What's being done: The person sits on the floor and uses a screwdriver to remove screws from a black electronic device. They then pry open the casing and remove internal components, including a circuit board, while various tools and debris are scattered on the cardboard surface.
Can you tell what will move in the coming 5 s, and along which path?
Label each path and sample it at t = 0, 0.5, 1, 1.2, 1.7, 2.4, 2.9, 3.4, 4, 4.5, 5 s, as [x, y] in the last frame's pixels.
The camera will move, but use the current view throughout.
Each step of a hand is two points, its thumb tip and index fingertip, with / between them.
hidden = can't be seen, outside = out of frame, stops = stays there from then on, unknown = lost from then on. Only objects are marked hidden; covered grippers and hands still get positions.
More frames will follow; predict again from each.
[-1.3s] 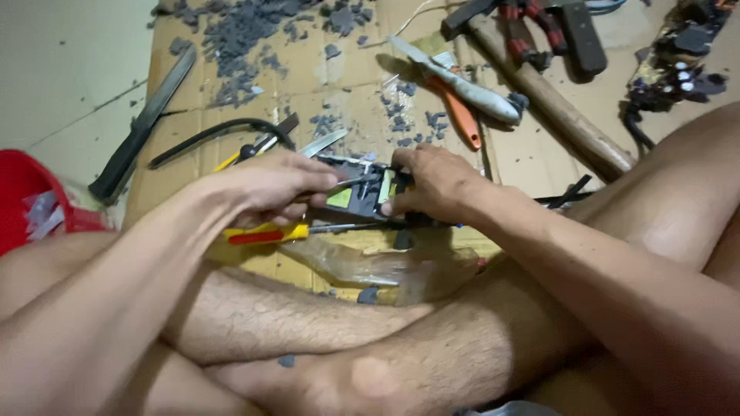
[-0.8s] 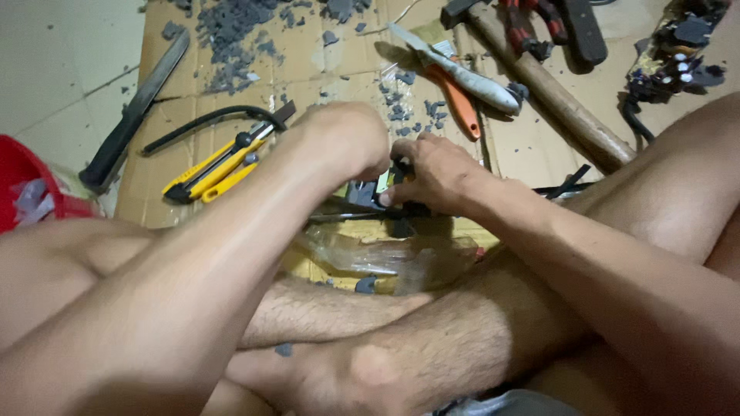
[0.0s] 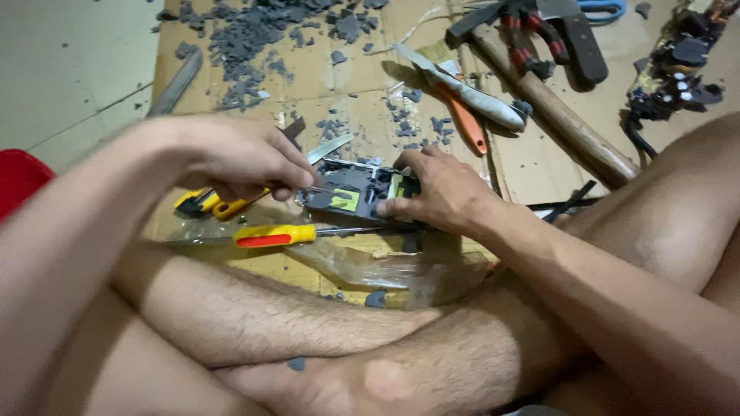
black electronic device with cable: [386, 194] [382, 205] [382, 205] [382, 205] [384, 204] [387, 201] [369, 176] [375, 168] [381, 202] [373, 199] [382, 196]
small yellow-handled screwdriver: [308, 188] [317, 204] [327, 219] [341, 224] [346, 232] [340, 229] [324, 221] [344, 213] [329, 210] [319, 236] hidden
left hand: [311, 183]/[304, 202] [312, 216]/[323, 215] [328, 221]/[337, 214] [340, 226]/[349, 222] [337, 237]/[345, 224] [332, 231]/[341, 223] [318, 228]/[331, 218] [337, 220]/[352, 212] [327, 218]/[337, 205] [311, 244]/[327, 230] [324, 224]/[329, 239]
right hand: [376, 211]/[397, 170] [426, 142]/[427, 145] [405, 152]/[411, 151] [376, 199]/[394, 173] [411, 211]/[419, 182] [405, 242]/[410, 168] [416, 172]/[423, 164] [417, 161]/[417, 156] [407, 217]/[413, 187] [393, 220]/[403, 166] [381, 225]/[401, 166]

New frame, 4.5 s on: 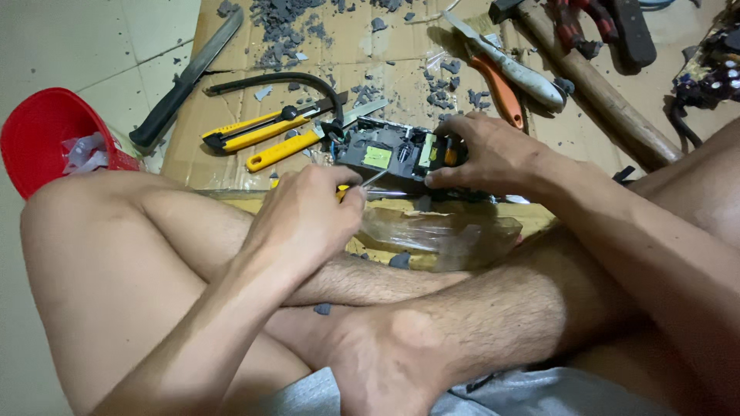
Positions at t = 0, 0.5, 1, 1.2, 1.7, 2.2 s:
small yellow-handled screwdriver: [360, 186] hidden hidden hidden [371, 147] hidden
left hand: [354, 190]/[366, 184] [368, 171]/[368, 191] [402, 160]/[391, 159] [427, 153]/[422, 156] [371, 142]/[374, 158] [423, 173]/[429, 193]
right hand: [430, 184]/[442, 133] [416, 188]/[439, 135] [416, 186]/[434, 140] [430, 185]/[439, 154] [419, 184]/[434, 138] [432, 177]/[436, 149]

